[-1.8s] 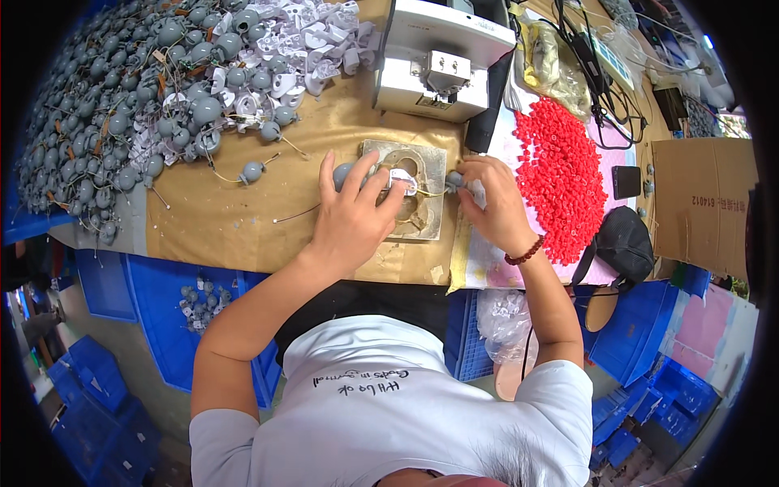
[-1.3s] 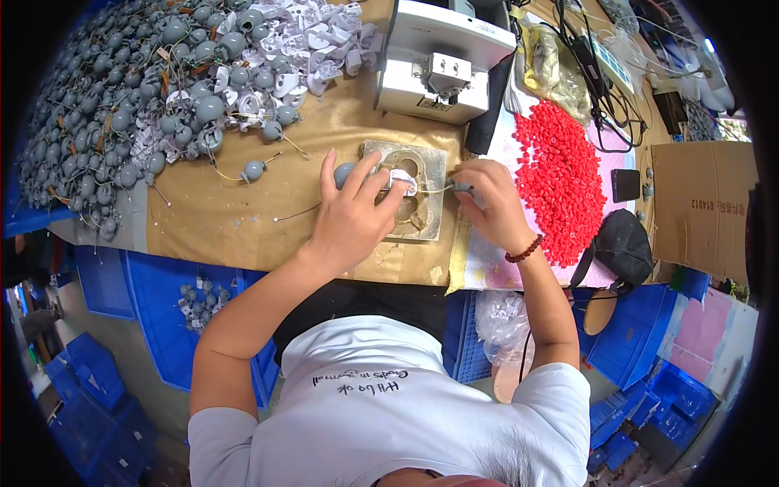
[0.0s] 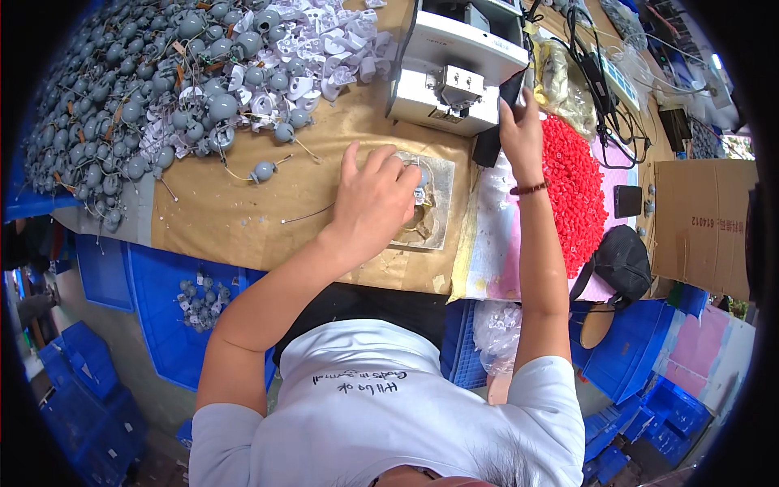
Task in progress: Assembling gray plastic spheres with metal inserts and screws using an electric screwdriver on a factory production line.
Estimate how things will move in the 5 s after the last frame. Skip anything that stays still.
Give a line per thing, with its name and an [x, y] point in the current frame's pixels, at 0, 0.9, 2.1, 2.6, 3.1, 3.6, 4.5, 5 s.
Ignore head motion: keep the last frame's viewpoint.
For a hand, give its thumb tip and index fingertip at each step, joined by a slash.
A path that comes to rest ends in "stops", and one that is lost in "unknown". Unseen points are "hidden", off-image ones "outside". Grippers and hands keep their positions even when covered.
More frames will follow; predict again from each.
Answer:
black electric screwdriver: [499, 118] [530, 34] [532, 152] [502, 115] stops
gray spheres on a cord: [421, 178] [420, 185] hidden [419, 184] [422, 185] [222, 289] hidden hidden
white plastic housing: [419, 195] [419, 196] hidden [411, 198] [414, 199] [229, 295] hidden hidden
white plastic housing: hidden hidden hidden hidden hidden hidden [332, 123] [414, 211]
left hand: [407, 198]/[413, 177] [406, 198]/[411, 176] [409, 195]/[411, 176] [408, 203]/[412, 178] [405, 202]/[413, 176] [232, 284]/[240, 260] [326, 137]/[328, 124] [414, 218]/[416, 199]
right hand: [501, 101]/[520, 90] [459, 47]/[482, 16] [419, 175]/[462, 100] [502, 133]/[511, 111] [437, 147]/[433, 143] [511, 154]/[508, 146] [529, 155]/[524, 146] [450, 202]/[453, 193]

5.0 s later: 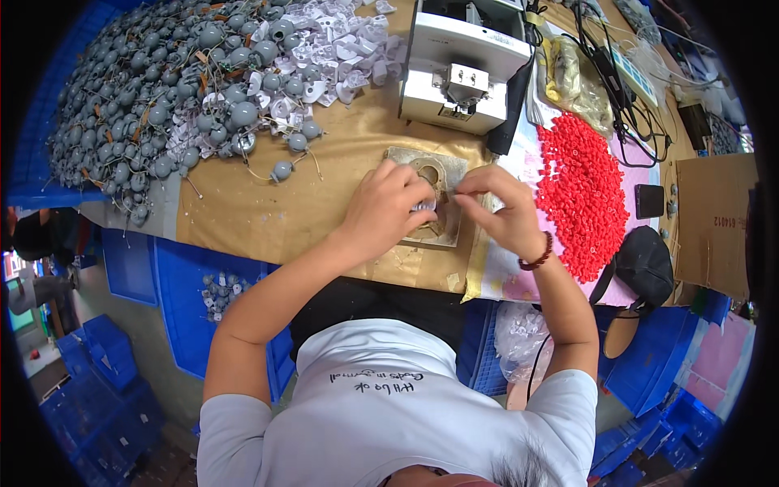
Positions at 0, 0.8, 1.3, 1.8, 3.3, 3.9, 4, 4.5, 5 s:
white plastic housing: [425, 207] [419, 189] [421, 189] [421, 189] [420, 186] [426, 188] [425, 188] [420, 189] [430, 195]
gray spheres on a cord: hidden hidden [206, 84] [384, 155] [433, 196] [430, 194] [434, 190] [433, 181] [431, 173]
small red plastic insert: [443, 203] [416, 191] [416, 191] [416, 191] hidden hidden hidden hidden hidden
left hand: [428, 215]/[429, 197] [228, 91]/[224, 82] [204, 83]/[203, 69] [349, 97]/[350, 89] [392, 213]/[406, 186] [403, 214]/[421, 191] [403, 213]/[422, 190] [402, 213]/[417, 194] [412, 205]/[422, 182]
right hand: [462, 199]/[464, 190] [442, 198]/[440, 181] [467, 186]/[464, 176] [439, 163]/[443, 120] [433, 219]/[427, 198] [482, 206]/[478, 187] [482, 197]/[485, 178] [437, 197]/[434, 172] [433, 186]/[438, 157]

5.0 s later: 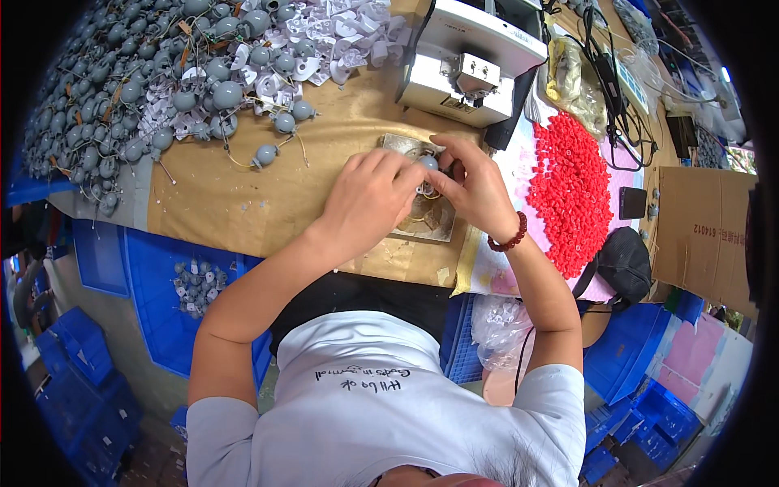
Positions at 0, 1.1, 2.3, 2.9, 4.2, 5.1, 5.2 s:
black electric screwdriver: [510, 112] [596, 34] [565, 119] [535, 162] [509, 118] stops
left hand: [405, 197]/[418, 173] [415, 189]/[427, 162] [416, 188]/[419, 168] [421, 186]/[422, 166] [419, 194]/[431, 171] [309, 68]/[313, 55] [311, 69]/[315, 55]
right hand: [427, 178]/[434, 148] [518, 20]/[526, 23] [431, 144]/[456, 117] [442, 167]/[500, 98] [483, 138]/[476, 142] [556, 159]/[556, 149] [556, 158]/[556, 149]

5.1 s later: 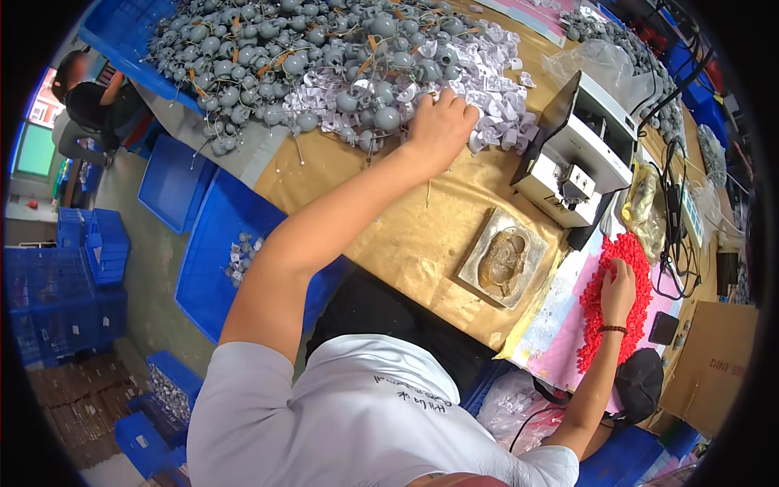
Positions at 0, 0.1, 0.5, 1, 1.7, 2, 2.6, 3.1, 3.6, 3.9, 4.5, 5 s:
white plastic housing: hidden hidden [462, 210] [453, 236] [513, 262] [507, 250] stops
gray spheres on a cord: hidden hidden hidden [389, 118] [389, 118] [389, 118] [427, 84] [454, 107] [433, 137] [457, 153] [551, 112] [535, 175]
gray spheres on a cord: hidden hidden hidden hidden hidden hidden hidden hidden [466, 160] [451, 165] [421, 175] [400, 182]
small red plastic insert: hidden hidden hidden hidden [521, 267] [517, 262] [509, 254] stops
left hand: [456, 128]/[463, 119] [456, 129]/[464, 120] [456, 212]/[461, 200] [433, 263]/[440, 248] [502, 271]/[510, 257] [474, 219]/[497, 201] [427, 104]/[438, 67] [464, 129]/[456, 92] [449, 160]/[443, 120] [463, 172]/[459, 134] [440, 181]/[451, 150] [539, 230]/[524, 192]
right hand: [613, 273]/[616, 264] [614, 272]/[616, 265] [617, 277]/[619, 266] [579, 279]/[581, 270] [525, 268]/[537, 266] [505, 266]/[511, 258] [533, 258]/[543, 242] [541, 256]/[545, 246] [524, 244]/[524, 234] [471, 204]/[475, 148] [615, 121]/[600, 109] [564, 243]/[536, 188]

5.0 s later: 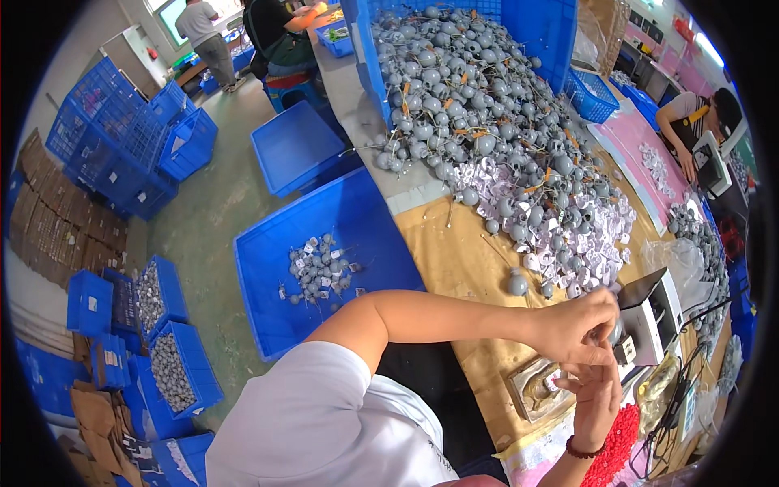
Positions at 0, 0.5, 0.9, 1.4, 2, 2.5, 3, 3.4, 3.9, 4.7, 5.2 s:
gray spheres on a cord: [612, 330] [599, 398] [537, 375] [514, 372] [522, 380] [532, 382] [542, 383] [551, 393] [561, 381] stops
left hand: [597, 367]/[600, 338] [584, 418]/[618, 388] [533, 389]/[552, 369] [517, 380]/[529, 370] [522, 384]/[534, 376] [520, 383]/[533, 377] [524, 387]/[552, 379] [533, 384]/[553, 379] [530, 383]/[548, 379] [549, 382]/[572, 370] [547, 381]/[564, 374]
right hand: [610, 380]/[606, 340] [608, 410]/[627, 373] [556, 408]/[563, 391] [553, 396]/[557, 385] [545, 400]/[554, 382] [543, 400]/[551, 386] [546, 406]/[561, 387] [554, 413]/[564, 403] [557, 386]/[567, 374] [552, 382]/[572, 368] [631, 368]/[646, 370]

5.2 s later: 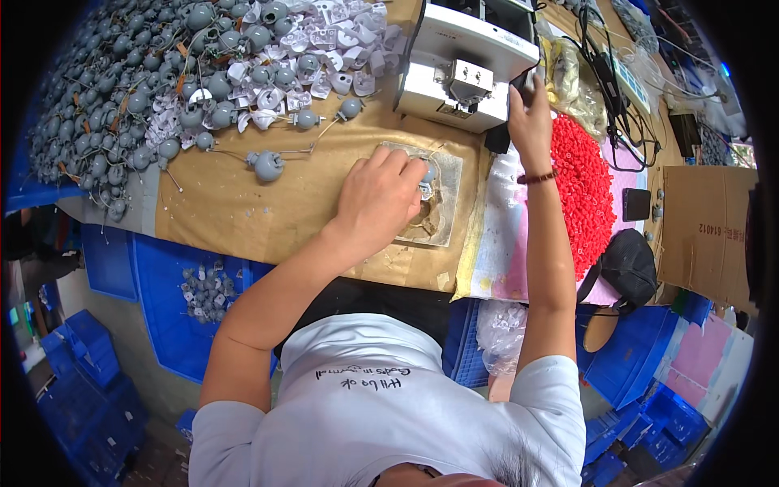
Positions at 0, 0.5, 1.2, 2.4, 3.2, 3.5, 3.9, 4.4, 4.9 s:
black electric screwdriver: [511, 112] [609, 74] [550, 91] [564, 106] [509, 116] stops
gray spheres on a cord: [427, 173] [428, 175] [424, 178] [425, 174] [429, 184] [317, 247] hidden hidden hidden
white plastic housing: hidden hidden hidden hidden hidden hidden hidden [257, 131] [428, 292]
left hand: [413, 195]/[422, 171] [415, 195]/[422, 170] [413, 195]/[415, 172] [411, 193]/[415, 166] [412, 201]/[420, 177] [298, 264]/[312, 241] [254, 165]/[250, 149] [248, 136]/[247, 129] [413, 280]/[414, 266]
right hand: [507, 88]/[531, 76] [551, 47]/[599, 18] [447, 115]/[482, 86] [504, 106]/[524, 81] [452, 137]/[446, 137] [488, 168]/[487, 154] [543, 170]/[542, 160] [546, 167]/[543, 160] [442, 273]/[429, 282]

